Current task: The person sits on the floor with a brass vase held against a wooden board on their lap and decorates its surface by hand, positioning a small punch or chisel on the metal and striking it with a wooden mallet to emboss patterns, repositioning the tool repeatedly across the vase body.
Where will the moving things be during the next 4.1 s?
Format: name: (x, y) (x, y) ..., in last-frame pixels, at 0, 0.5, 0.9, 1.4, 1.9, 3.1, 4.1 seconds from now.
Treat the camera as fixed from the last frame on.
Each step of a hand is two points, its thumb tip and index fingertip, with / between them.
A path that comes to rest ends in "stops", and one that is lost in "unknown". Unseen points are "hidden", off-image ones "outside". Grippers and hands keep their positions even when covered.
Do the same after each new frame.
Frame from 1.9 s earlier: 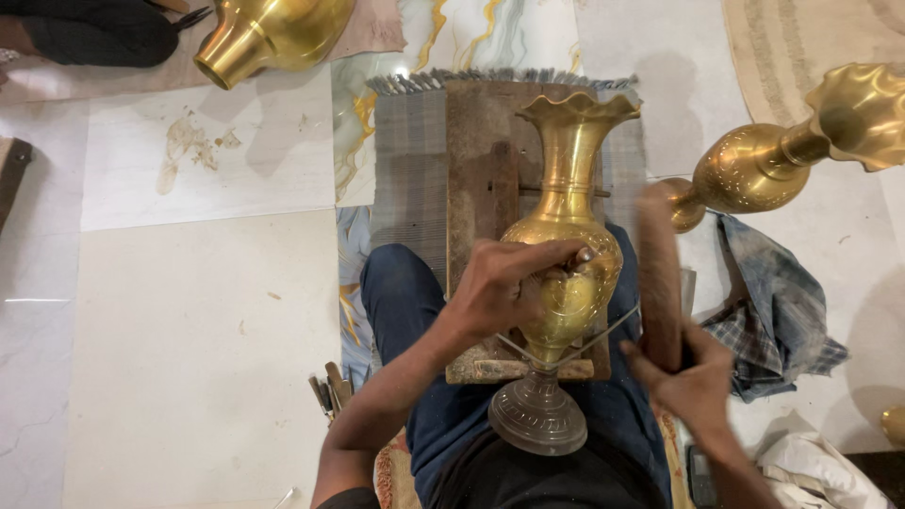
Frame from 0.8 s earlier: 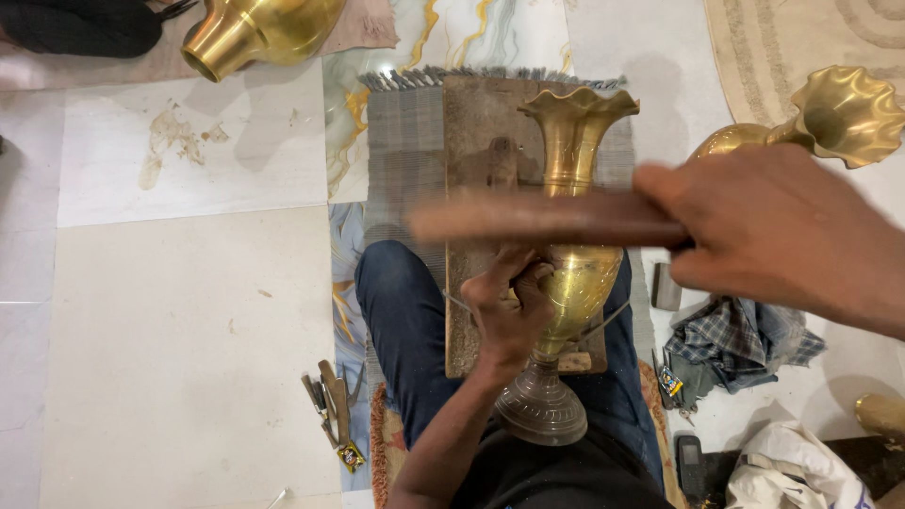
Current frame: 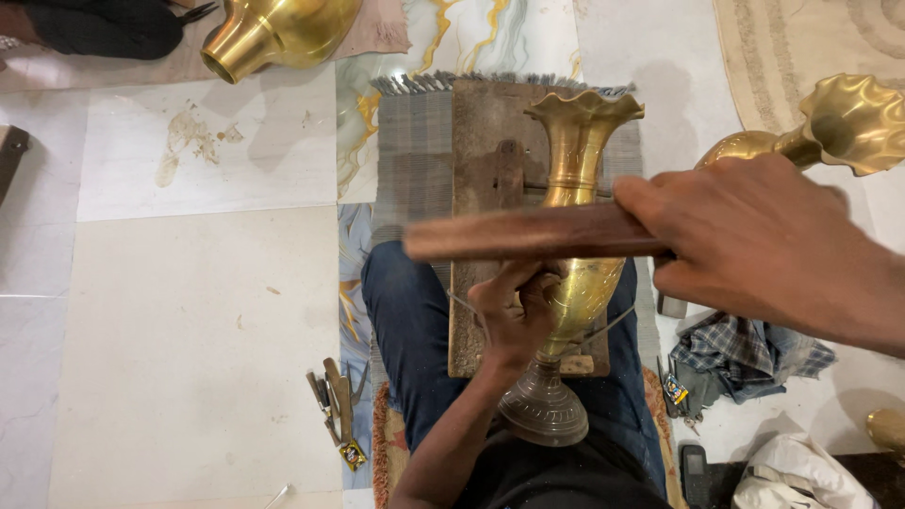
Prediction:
wooden mallet stick: (580, 232) (607, 251) (641, 288) (657, 344) (657, 248) (564, 230) (554, 252)
small metal chisel: (549, 270) (559, 280) (574, 286) (592, 293) (559, 263) (527, 278) (538, 289)
left hand: (543, 269)/(556, 257) (541, 281)/(569, 251) (553, 294)/(581, 275) (553, 286)/(592, 293) (534, 266)/(560, 244) (532, 279)/(531, 264) (539, 281)/(552, 279)
right hand: (680, 260)/(666, 232) (697, 303)/(697, 265) (710, 340)/(721, 298) (658, 369)/(683, 357) (657, 312)/(673, 291) (680, 258)/(660, 221) (654, 272)/(646, 241)

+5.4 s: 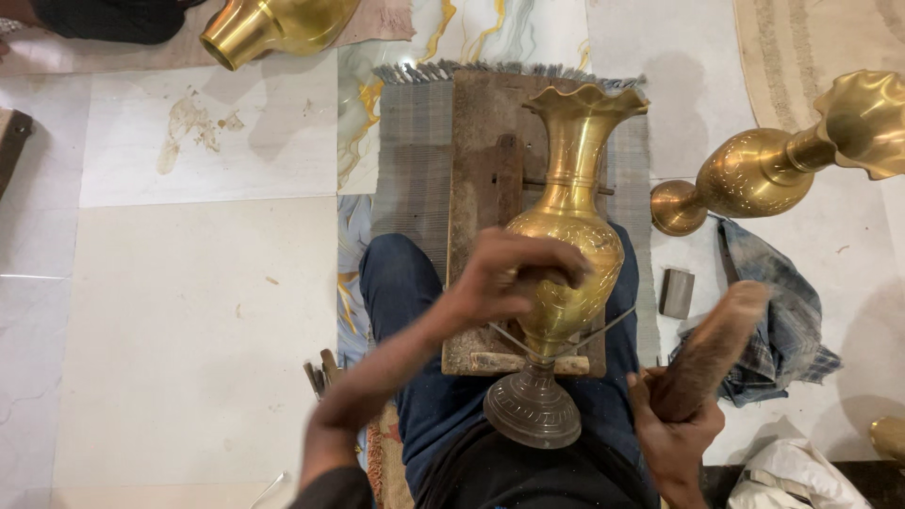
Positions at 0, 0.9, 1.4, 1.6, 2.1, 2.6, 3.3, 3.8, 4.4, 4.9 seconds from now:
wooden mallet stick: (704, 356) (526, 236) (619, 209) (679, 287) (637, 326) (678, 388) (649, 305) (579, 235) (613, 269) (694, 326)
small metal chisel: (580, 271) (531, 284) (514, 270) (577, 271) (604, 310) (604, 329) (535, 274) (531, 283) (566, 294) (596, 304)
left hand: (557, 281)/(590, 263) (530, 286)/(538, 275) (522, 276)/(519, 259) (559, 290)/(586, 262) (561, 296)/(618, 302) (560, 309)/(613, 320) (530, 273)/(542, 260) (523, 280)/(532, 267) (527, 301)/(553, 280) (559, 308)/(604, 294)
right hand: (635, 373)/(653, 370) (631, 264)/(615, 218) (623, 277)/(626, 223) (601, 326)/(613, 323) (603, 367)/(615, 358) (648, 368)/(658, 369) (625, 361)/(638, 343) (641, 303)/(635, 252) (691, 305)/(696, 273) (664, 339)/(689, 326)

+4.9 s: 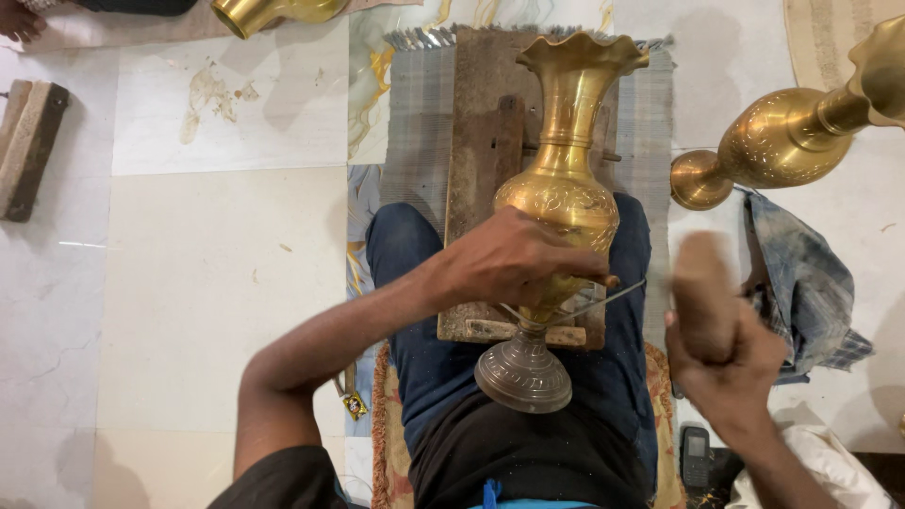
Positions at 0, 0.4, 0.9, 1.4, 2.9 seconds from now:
wooden mallet stick: (706, 304) (659, 362) (645, 317) (658, 321) (520, 251)
small metal chisel: (598, 277) (597, 304) (610, 287) (613, 285) hidden
left hand: (561, 280)/(605, 266) (559, 287)/(604, 297) (562, 268)/(624, 274) (555, 271)/(616, 278) (513, 270)/(525, 258)
right hand: (673, 317)/(701, 304) (639, 359)/(666, 344) (602, 343)/(618, 334) (642, 339)/(662, 333) (621, 271)/(629, 229)

